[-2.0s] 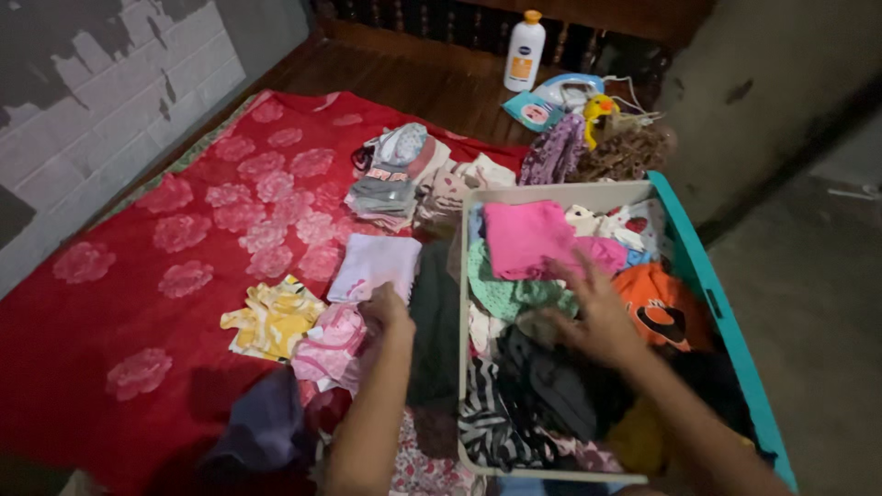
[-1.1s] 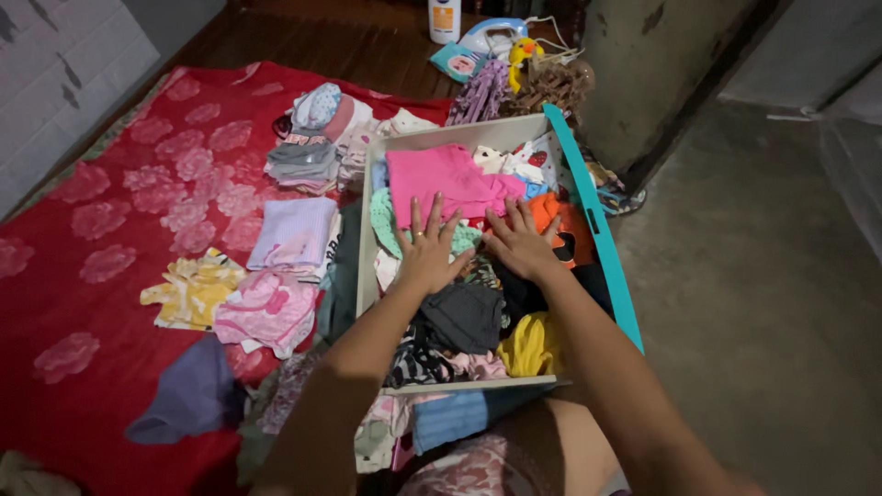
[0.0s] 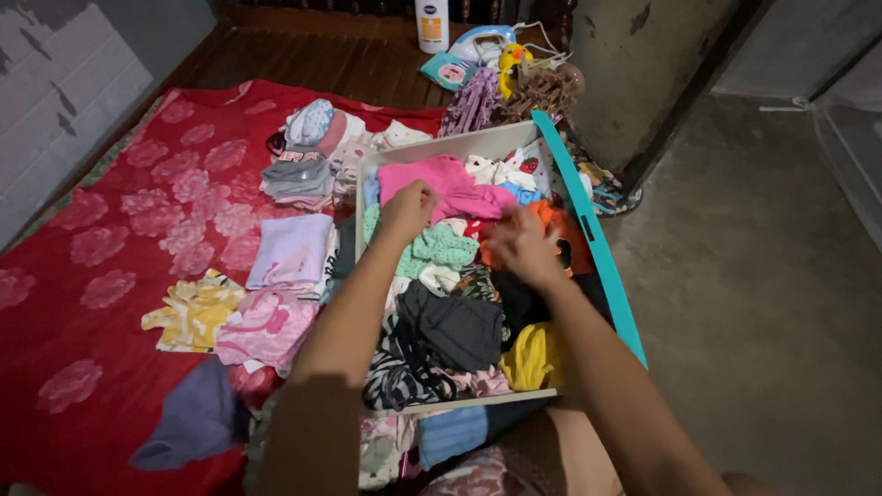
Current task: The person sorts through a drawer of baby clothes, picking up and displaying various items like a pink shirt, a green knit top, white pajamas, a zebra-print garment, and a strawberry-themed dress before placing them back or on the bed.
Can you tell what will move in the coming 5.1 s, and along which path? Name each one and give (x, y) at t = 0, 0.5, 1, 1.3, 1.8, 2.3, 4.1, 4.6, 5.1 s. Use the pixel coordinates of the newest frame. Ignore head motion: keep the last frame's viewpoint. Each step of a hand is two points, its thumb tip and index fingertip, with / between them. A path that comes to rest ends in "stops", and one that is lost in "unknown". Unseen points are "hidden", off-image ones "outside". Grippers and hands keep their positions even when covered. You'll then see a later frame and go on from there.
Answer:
white plastic drawer with teal front: (489, 269) (494, 284) (495, 297) (481, 290) (488, 286) (478, 285) (493, 283) stops
bright pink shirt with lettering: (438, 190) (436, 210) (436, 210) (417, 201) (434, 197) (458, 191) (452, 38) (450, 77) (462, 40)
left hand: (436, 200)/(426, 195) (361, 247)/(350, 212) (408, 237)/(397, 217) (438, 226)/(433, 222) (380, 184)/(370, 176) (395, 168)/(389, 172) (411, 6)/(411, 14) (432, 13)/outside (425, 111)/(418, 70)
right hand: (496, 243)/(493, 229) (595, 240)/(605, 210) (583, 240)/(588, 201) (485, 229)/(479, 217) (541, 216)/(549, 198) (566, 215)/(574, 201) unknown

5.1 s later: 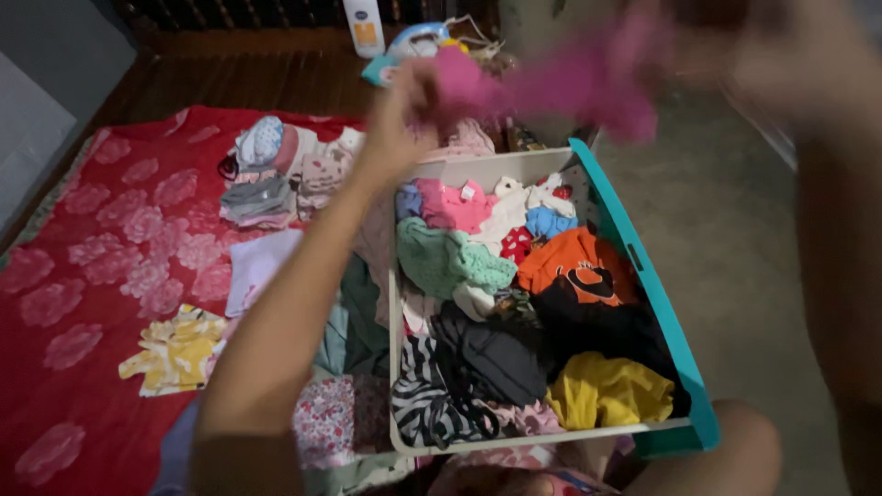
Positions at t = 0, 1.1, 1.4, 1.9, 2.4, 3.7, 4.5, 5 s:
bright pink shirt with lettering: (551, 85) (464, 252) (456, 245) (464, 260) (460, 230) (251, 204) (267, 260) (267, 260)
left hand: (445, 131)/(437, 92) (480, 328)/(456, 315) (466, 310)/(456, 278) (458, 322)/(460, 290) (443, 232)/(432, 234) (225, 213)/(243, 199) (261, 284)/(259, 286) (312, 252)/(289, 227)
right hand: (640, 150)/(638, 126) (506, 266)/(481, 237) (508, 325)/(476, 273) (535, 298)/(512, 288) (489, 212)/(488, 184) (395, 309)/(367, 258) (390, 308)/(366, 260) (444, 216)/(432, 193)

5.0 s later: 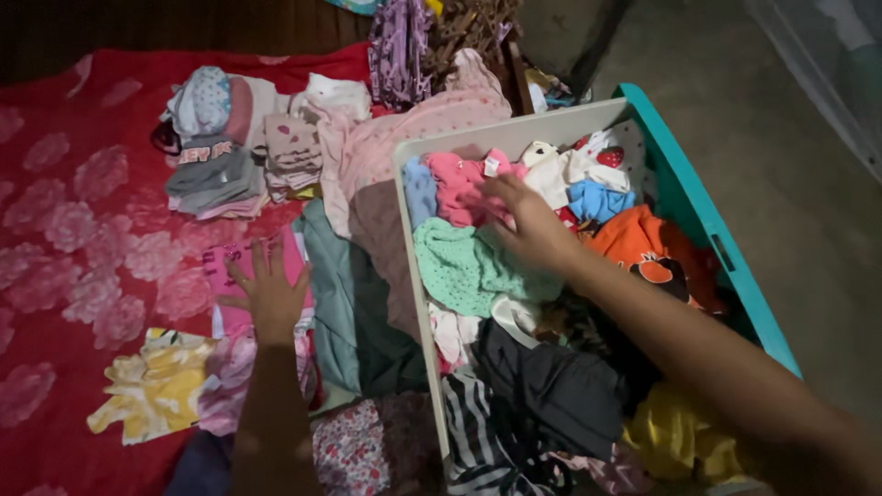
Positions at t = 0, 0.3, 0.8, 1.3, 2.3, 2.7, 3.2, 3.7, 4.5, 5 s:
mint green knit garment: (471, 269) (470, 269) (605, 265) (669, 250) (669, 271) (677, 321) (681, 317) (662, 322) (568, 293) (555, 289)
left hand: (310, 267)/(277, 239) (330, 261)/(291, 227) (542, 290)/(520, 181) (534, 192)/(524, 161) (576, 282)/(541, 248) (592, 289)/(565, 225) (540, 267)/(576, 242) (582, 291)/(534, 262) (513, 228)/(469, 204) (521, 249)/(481, 208)
right hand: (486, 230)/(467, 199) (480, 269)/(485, 214) (612, 211)/(567, 189) (696, 155)/(678, 158) (701, 268)/(704, 232) (685, 242)/(697, 212) (713, 270)/(693, 246) (693, 255)/(680, 214) (591, 256)/(586, 207) (572, 257)/(561, 217)

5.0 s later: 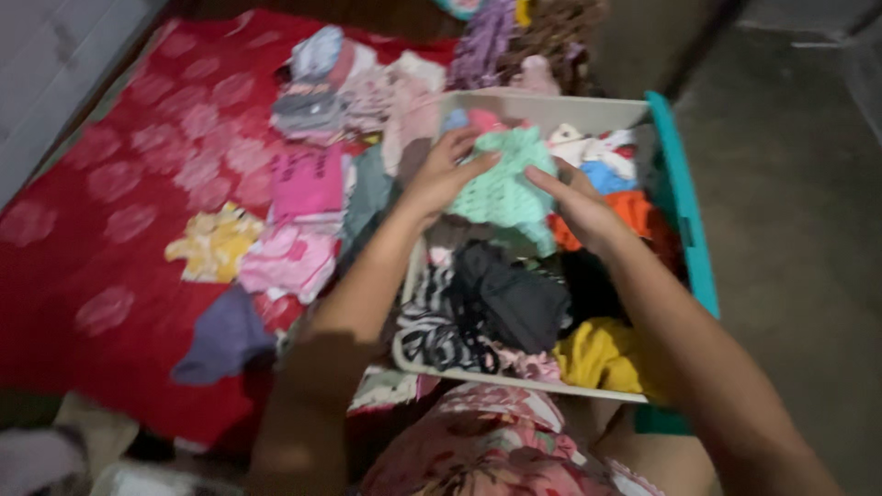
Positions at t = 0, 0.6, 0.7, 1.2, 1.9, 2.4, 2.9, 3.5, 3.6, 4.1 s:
mint green knit garment: (506, 186) (274, 225) (216, 229) (122, 284) (164, 313) (174, 314) stops
dusty pink garment with green strap: (455, 234) (455, 234) (455, 234) (455, 234) (455, 234) (455, 234) (523, 205) (485, 169) (486, 169) (527, 203)
left hand: (492, 157)/(476, 133) (267, 215)/(266, 196) (199, 219)/(186, 216) (111, 304)/(120, 280) (178, 308)/(168, 309) (281, 190)/(264, 174) (520, 210)/(513, 176) (452, 153)/(457, 156) (451, 149)/(451, 145) (501, 170)/(505, 171)
right hand: (530, 173)/(536, 153) (322, 229)/(321, 159) (322, 222)/(321, 165) (381, 221)/(372, 192) (467, 191)/(461, 167) (537, 176)/(524, 147) (546, 200)/(550, 182) (610, 161)/(611, 137) (614, 161)/(616, 138) (583, 186)/(575, 174)

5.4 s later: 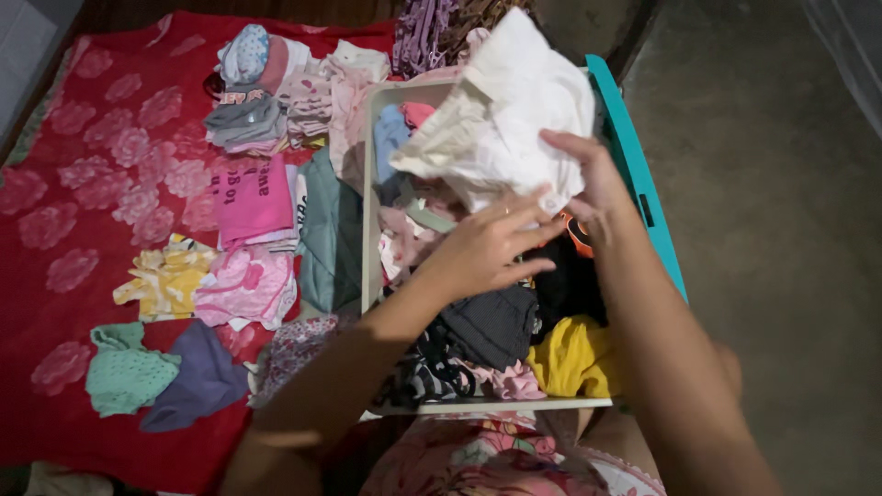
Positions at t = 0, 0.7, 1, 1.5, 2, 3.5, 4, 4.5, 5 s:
white baby garment: (503, 124) (482, 165) (474, 139) (506, 52) (520, 9) (485, 171) (479, 169) (447, 153) (440, 151)
left hand: (539, 248)/(549, 218) (405, 160)/(406, 154) (390, 143)/(396, 154) unknown
right hand: (556, 124)/(531, 124) (572, 125)/(560, 103) (569, 131)/(568, 124) outside outside (560, 164)/(588, 139) (530, 169)/(581, 137) (501, 166)/(498, 137) (462, 173)/(449, 165)

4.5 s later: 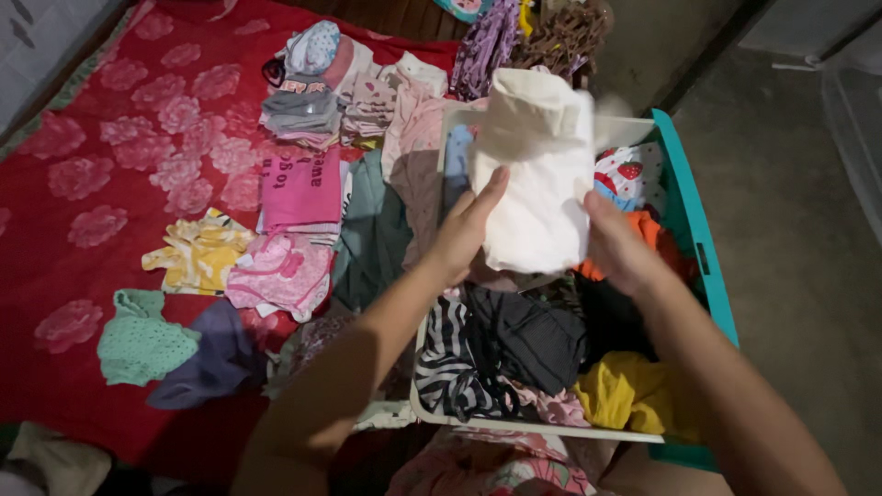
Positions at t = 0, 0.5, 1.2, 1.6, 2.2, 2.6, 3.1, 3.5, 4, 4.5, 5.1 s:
white baby garment: (535, 176) (535, 173) (266, 117) (299, 169) (299, 177) stops
dusty pink garment with green strap: (525, 266) (525, 266) (525, 266) (525, 266) (518, 209) (567, 249) (554, 258) (575, 252) (575, 252) hidden hidden
dark gray shorts: (528, 338) (528, 338) (528, 338) (528, 338) (528, 338) (528, 338) (528, 338) (536, 331) (570, 258) (569, 245) (596, 208)
left hand: (498, 179)/(502, 190) (507, 216)/(526, 213) (297, 141)/(296, 134) (316, 183)/(317, 185) (493, 240)/(490, 178) (532, 263)/(553, 203) (504, 242)/(486, 243) (505, 341)/(500, 297) (542, 309)/(536, 287) (565, 256)/(557, 219) (585, 198)/(568, 145)
right hand: (586, 198)/(579, 170) (550, 199)/(531, 188) (598, 200)/(597, 174) (619, 201)/(621, 178) (533, 194)/(521, 206) (640, 68)/(610, 108) (626, 199)/(634, 176) (565, 324)/(562, 306) (639, 259)/(626, 259) (609, 240)/(613, 225) (641, 155)/(644, 146)

